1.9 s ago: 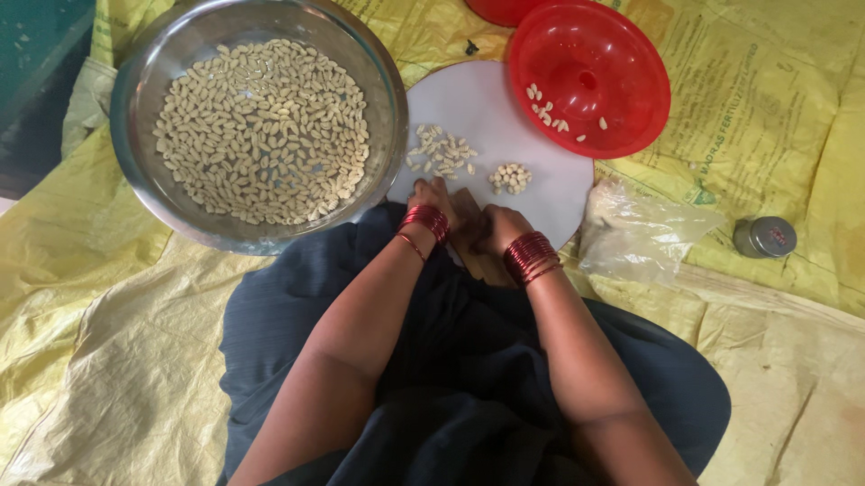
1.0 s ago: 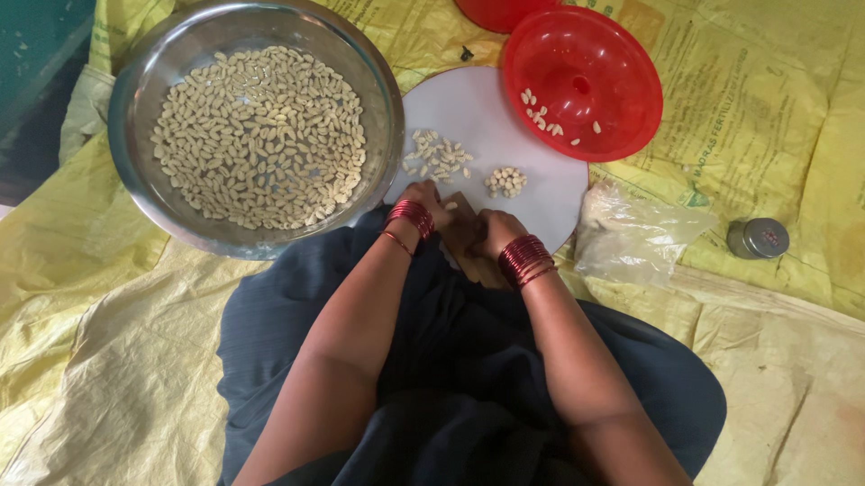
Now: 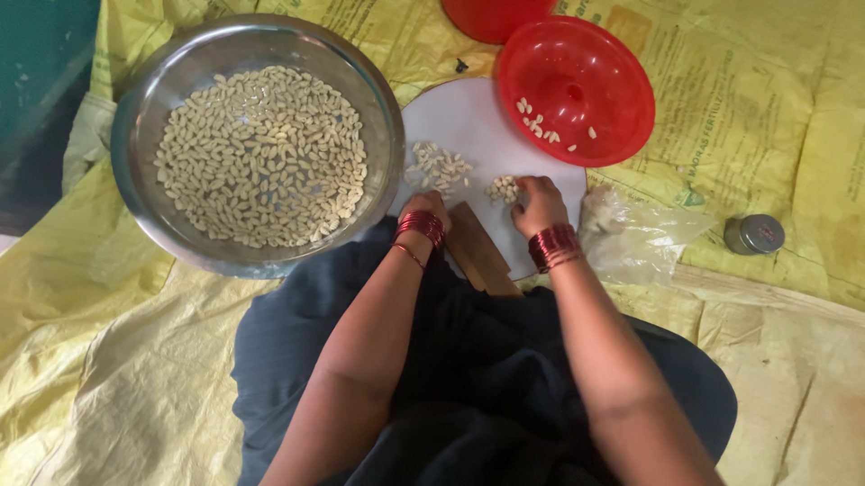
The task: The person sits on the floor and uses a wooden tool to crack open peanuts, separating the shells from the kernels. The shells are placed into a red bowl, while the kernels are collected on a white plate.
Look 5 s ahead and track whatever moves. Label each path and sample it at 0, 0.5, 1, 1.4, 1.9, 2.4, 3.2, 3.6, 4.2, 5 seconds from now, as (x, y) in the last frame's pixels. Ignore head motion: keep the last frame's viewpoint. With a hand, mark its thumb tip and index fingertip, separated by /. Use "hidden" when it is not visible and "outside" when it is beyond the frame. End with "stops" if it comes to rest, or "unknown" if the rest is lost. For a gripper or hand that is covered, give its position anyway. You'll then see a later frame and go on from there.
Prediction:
small heap of dough pellets: (506, 189) (497, 202) (512, 221) (519, 218) stops
left hand: (440, 215)/(437, 207) (449, 220)/(441, 209) (453, 220)/(449, 203) (462, 207)/(455, 197) (470, 201)/(462, 201) (488, 215)/(495, 213) (449, 189)/(460, 183) (479, 229)/(472, 228) (482, 294)/(478, 291) (498, 319)/(493, 301)
right hand: (515, 206)/(517, 182) (494, 217)/(486, 195) (510, 235)/(508, 216) (536, 202)/(539, 194) (543, 200)/(543, 193) (538, 233)/(537, 232) (562, 290)/(566, 276) (553, 286)/(563, 282) (580, 301)/(583, 291) (560, 288)/(554, 278)

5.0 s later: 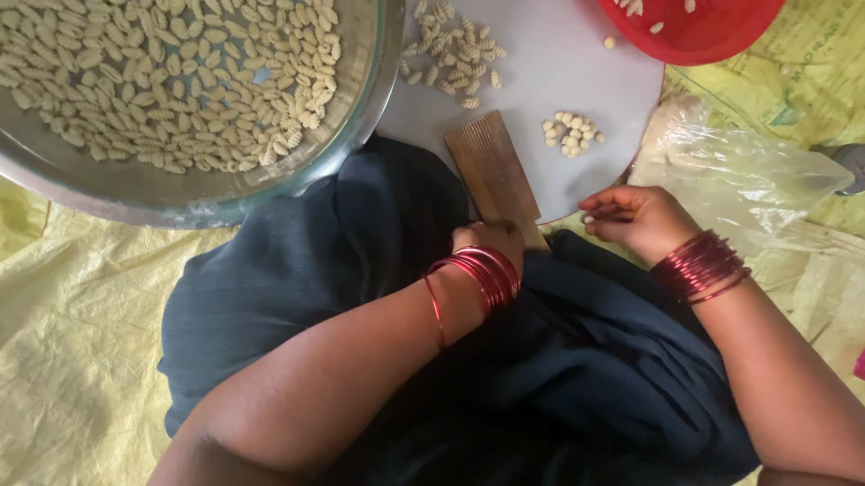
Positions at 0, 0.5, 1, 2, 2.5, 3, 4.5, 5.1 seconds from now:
small dough piece: hidden (559, 214) (490, 170) (481, 151) (479, 137) hidden hidden hidden
small dough piece: (610, 42) (610, 42) (610, 42) (610, 42) (610, 42) hidden (479, 136) hidden
left hand: (508, 259)/(500, 233) (516, 236)/(501, 208) (521, 229)/(485, 226) (490, 183)/(477, 190) (492, 170)/(483, 186) (484, 227)/(490, 185) (494, 216)/(467, 183) (499, 177)/(464, 190)
right hand: (594, 228)/(588, 213) (570, 218)/(559, 207) (489, 172)/(489, 159) (481, 152)/(491, 117) (498, 132)/(488, 127) (580, 79)/(587, 40) (493, 114)/(492, 124) (580, 97)/(575, 85)

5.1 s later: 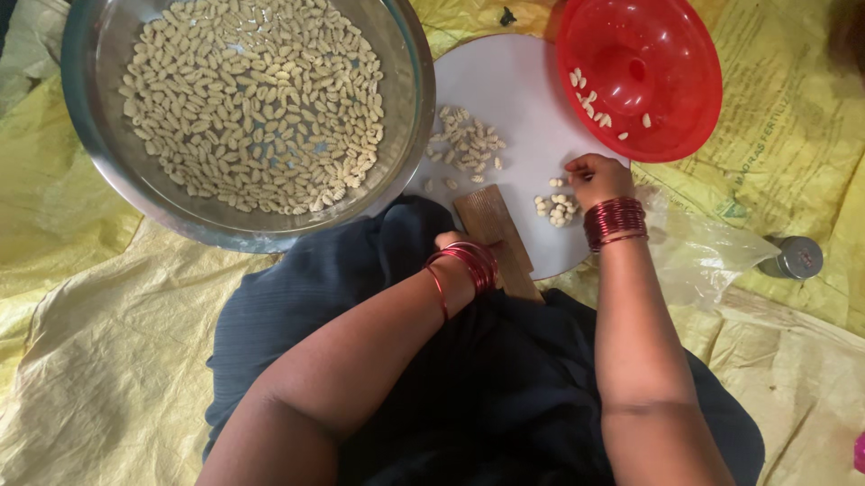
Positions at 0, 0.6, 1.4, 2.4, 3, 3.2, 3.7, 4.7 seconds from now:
small dough piece: (557, 182) (547, 178) (486, 228) hidden hidden hidden hidden hidden
small dough piece: hidden hidden hidden (511, 182) (488, 230) (484, 226) (489, 204) (484, 193)
left hand: (502, 239)/(471, 250) (504, 255)/(471, 246) (494, 281)/(501, 252) (501, 245)/(472, 256) (505, 256)/(463, 264) (501, 245)/(466, 258) (488, 239)/(468, 234) (485, 242)/(465, 233)
right hand: (570, 176)/(566, 167) (545, 183)/(551, 176) (487, 228)/(503, 214) (507, 188)/(500, 180) (488, 238)/(492, 221) (486, 228)/(504, 209) (489, 197)/(500, 197) (507, 207)/(492, 197)

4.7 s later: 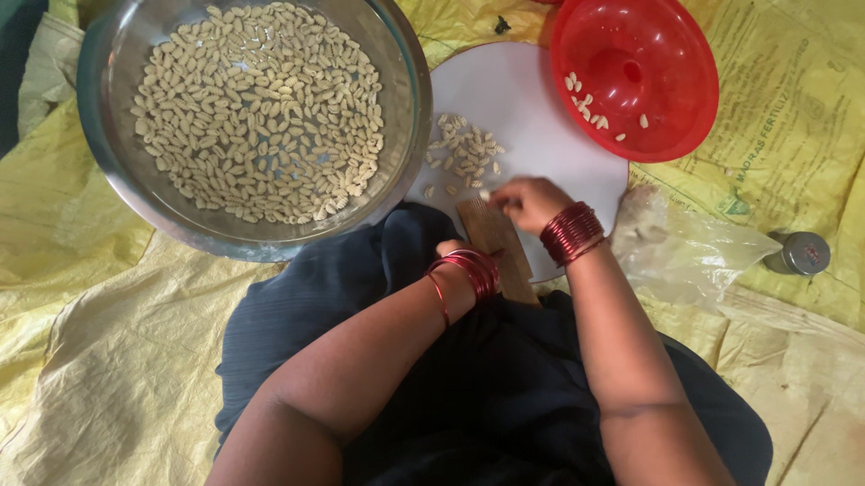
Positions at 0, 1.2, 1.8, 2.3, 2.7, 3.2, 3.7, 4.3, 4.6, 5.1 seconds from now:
small dough piece: hidden hidden hidden hidden hidden hidden (488, 228) (491, 207) (489, 190) hidden
left hand: (490, 244)/(470, 236) (490, 285)/(498, 247) (488, 293)/(499, 250) (488, 275)/(494, 255) (493, 266)/(473, 260) stops
right hand: (507, 207)/(492, 198) (493, 231)/(493, 220) (489, 237)/(495, 222) (489, 209)/(505, 203) (505, 220)/(503, 214) (501, 215)/(499, 205) (491, 234)/(502, 217) (501, 211)/(507, 200) (490, 201)/(496, 185) (548, 211)/(541, 198)

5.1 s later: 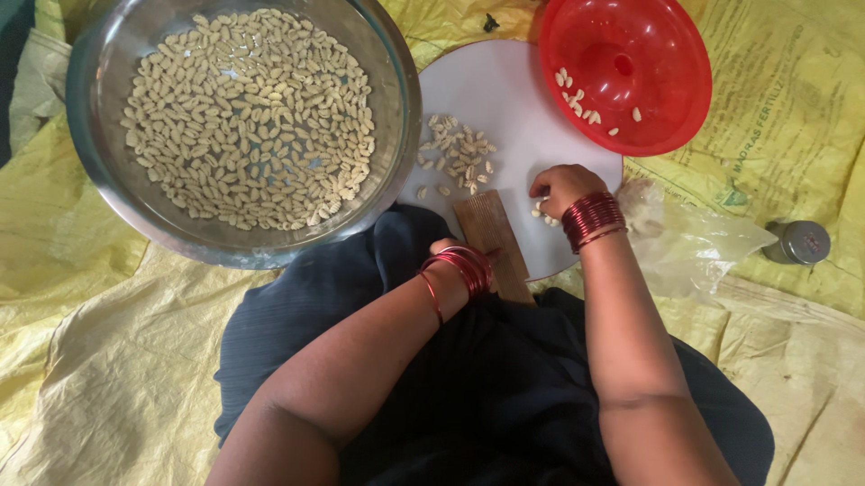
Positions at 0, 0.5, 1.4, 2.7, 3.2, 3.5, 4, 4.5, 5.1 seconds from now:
small dough piece: hidden (487, 225) (489, 204) hidden hidden hidden hidden hidden hidden
small dough piece: hidden hidden hidden (482, 226) (487, 208) (486, 203) hidden hidden hidden
right hand: (544, 208)/(536, 195) (490, 227)/(488, 215) (506, 195)/(505, 194) (485, 231)/(502, 213) (491, 200)/(497, 196) (487, 207)/(492, 196) (547, 198)/(559, 187) (554, 201)/(551, 196) (487, 237)/(487, 223)

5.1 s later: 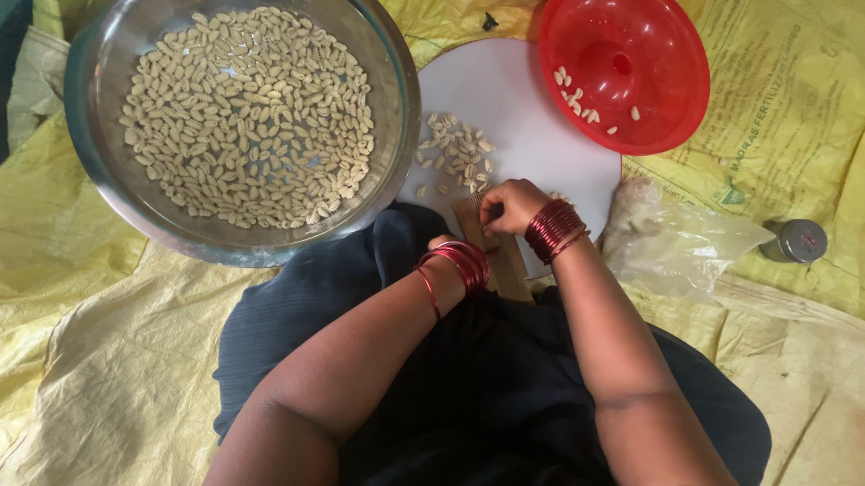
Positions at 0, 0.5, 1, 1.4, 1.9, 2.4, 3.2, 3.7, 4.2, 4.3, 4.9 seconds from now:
small dough piece: (487, 231) (488, 208) (482, 186) hidden hidden hidden hidden hidden hidden hidden hidden
small dough piece: hidden hidden hidden hidden hidden hidden (483, 219) (482, 200) (481, 180) (481, 176) hidden
left hand: (485, 267)/(463, 265) (475, 272)/(462, 270) (467, 265)/(467, 262) (479, 189)/(482, 164) (473, 184)/(489, 172) (453, 165)/(453, 165) (464, 223)/(457, 189) (459, 229)/(448, 194) (459, 221)/(452, 196) (459, 219)/(451, 195) (459, 218)/(461, 197)
right hand: (487, 234)/(486, 220) (486, 199)/(500, 190) (489, 198)/(488, 186) (485, 202)/(482, 186) (495, 195)/(494, 187) (508, 193)/(506, 180) (485, 217)/(496, 202) (486, 211)/(484, 189) (488, 175)/(467, 169) (482, 178)/(479, 169) (490, 243)/(499, 216)

